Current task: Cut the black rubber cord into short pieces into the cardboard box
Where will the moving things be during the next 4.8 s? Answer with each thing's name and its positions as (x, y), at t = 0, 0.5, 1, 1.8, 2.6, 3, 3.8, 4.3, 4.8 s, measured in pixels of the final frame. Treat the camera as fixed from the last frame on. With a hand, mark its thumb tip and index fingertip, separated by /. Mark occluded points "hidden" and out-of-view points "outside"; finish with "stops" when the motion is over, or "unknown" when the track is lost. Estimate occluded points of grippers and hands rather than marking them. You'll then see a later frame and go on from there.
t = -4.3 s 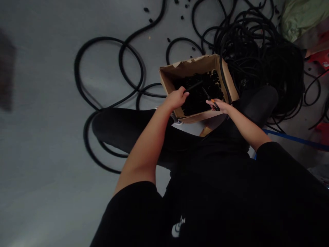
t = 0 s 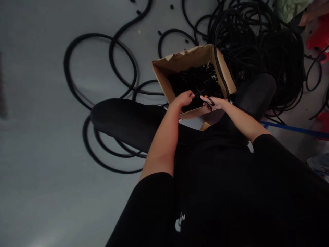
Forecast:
left hand: (193, 96)/(194, 98) (191, 97)/(192, 97) (191, 98)/(192, 98) (196, 97)/(197, 101) (196, 96)/(195, 102) (200, 101)/(197, 105) (197, 93)/(195, 100) (196, 97)/(194, 94) (193, 95)/(193, 97)
right hand: (194, 96)/(203, 102) (196, 100)/(205, 103) (195, 107)/(206, 104) (191, 103)/(204, 104) (199, 106)/(206, 105) (198, 111)/(206, 109) (200, 105)/(202, 96) stops

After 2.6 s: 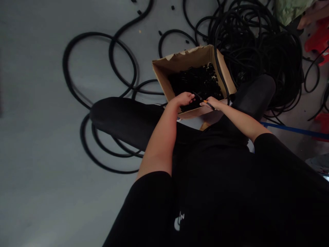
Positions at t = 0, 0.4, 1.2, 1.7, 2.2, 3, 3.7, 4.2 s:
long black rubber cord: (196, 96) (198, 100) (196, 95) (194, 93) (195, 94) (195, 95) (190, 93) (169, 63)
left hand: (196, 96)/(195, 102) (199, 101)/(196, 105) (196, 93)/(194, 100) (195, 97)/(194, 94) (192, 95)/(193, 97) (195, 98)/(194, 99) (191, 97)/(188, 97) (169, 69)/(171, 71)
right hand: (199, 106)/(206, 105) (197, 111)/(205, 109) (200, 105)/(202, 96) (199, 103)/(200, 95) (199, 104)/(201, 97) (201, 104)/(202, 97) (199, 105)/(201, 98) (197, 100)/(200, 92)

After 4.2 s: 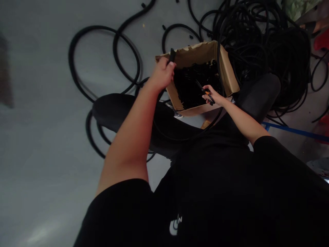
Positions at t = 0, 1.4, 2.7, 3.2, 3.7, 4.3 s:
scissors with black and orange handles: (206, 92) (204, 97) (204, 98) (204, 99) (204, 96) (202, 97)
long black rubber cord: (171, 59) (195, 93) (196, 93) (197, 94) (195, 92) (190, 90)
left hand: (171, 64)/(173, 67) (194, 96)/(195, 98) (197, 96)/(193, 98) (198, 96)/(194, 99) (196, 91)/(193, 96) (195, 95)/(193, 95)
right hand: (199, 97)/(202, 89) (196, 100)/(201, 94) (198, 103)/(200, 96) (198, 103)/(200, 96) (194, 101)/(199, 94) (197, 103)/(199, 97)

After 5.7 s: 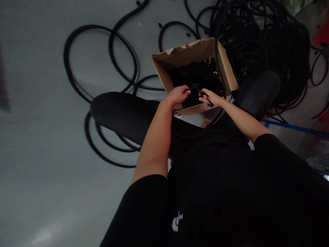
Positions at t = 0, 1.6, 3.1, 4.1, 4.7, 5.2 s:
long black rubber cord: (191, 89) (191, 89) (197, 96) (196, 91) (193, 84) (193, 90)
left hand: (191, 93)/(190, 95) (191, 96)/(189, 93) (200, 99)/(194, 100) (199, 94)/(196, 91) (196, 86)/(190, 84) (196, 95)/(191, 88)
right hand: (196, 100)/(200, 95) (200, 106)/(201, 99) (199, 105)/(202, 101) (200, 99)/(203, 95) (200, 101)/(202, 97) (198, 103)/(200, 99)

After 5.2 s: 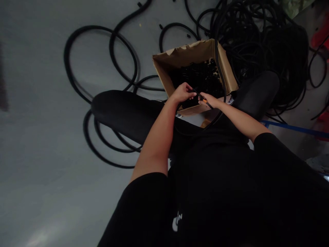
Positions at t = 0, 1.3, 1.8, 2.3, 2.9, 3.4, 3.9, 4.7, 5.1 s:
long black rubber cord: (193, 91) (195, 90) (195, 92) (197, 96) (194, 89) (196, 93) (195, 92) (193, 87) (192, 88)
left hand: (196, 95)/(191, 88) (195, 95)/(192, 92) (196, 97)/(192, 93) (197, 103)/(194, 98) (195, 96)/(192, 90) (199, 97)/(196, 94) (196, 95)/(193, 91) (196, 93)/(192, 88) (195, 93)/(192, 88)

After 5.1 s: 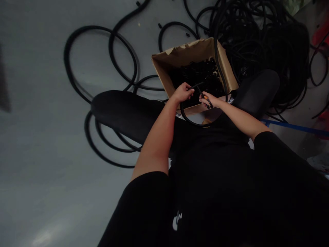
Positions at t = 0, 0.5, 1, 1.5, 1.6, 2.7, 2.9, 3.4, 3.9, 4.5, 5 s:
long black rubber cord: (192, 87) (195, 89) (195, 90) (195, 92) (194, 91) (195, 88) (194, 87) (196, 93) (195, 92) (193, 89) (196, 92)
left hand: (195, 92)/(192, 88) (196, 94)/(192, 90) (195, 95)/(193, 93) (194, 96)/(193, 94) (195, 97)/(194, 94) (197, 93)/(193, 91) (196, 91)/(193, 89) (197, 99)/(194, 94) (194, 98)/(192, 93) (193, 95)/(193, 90) (198, 98)/(195, 94)

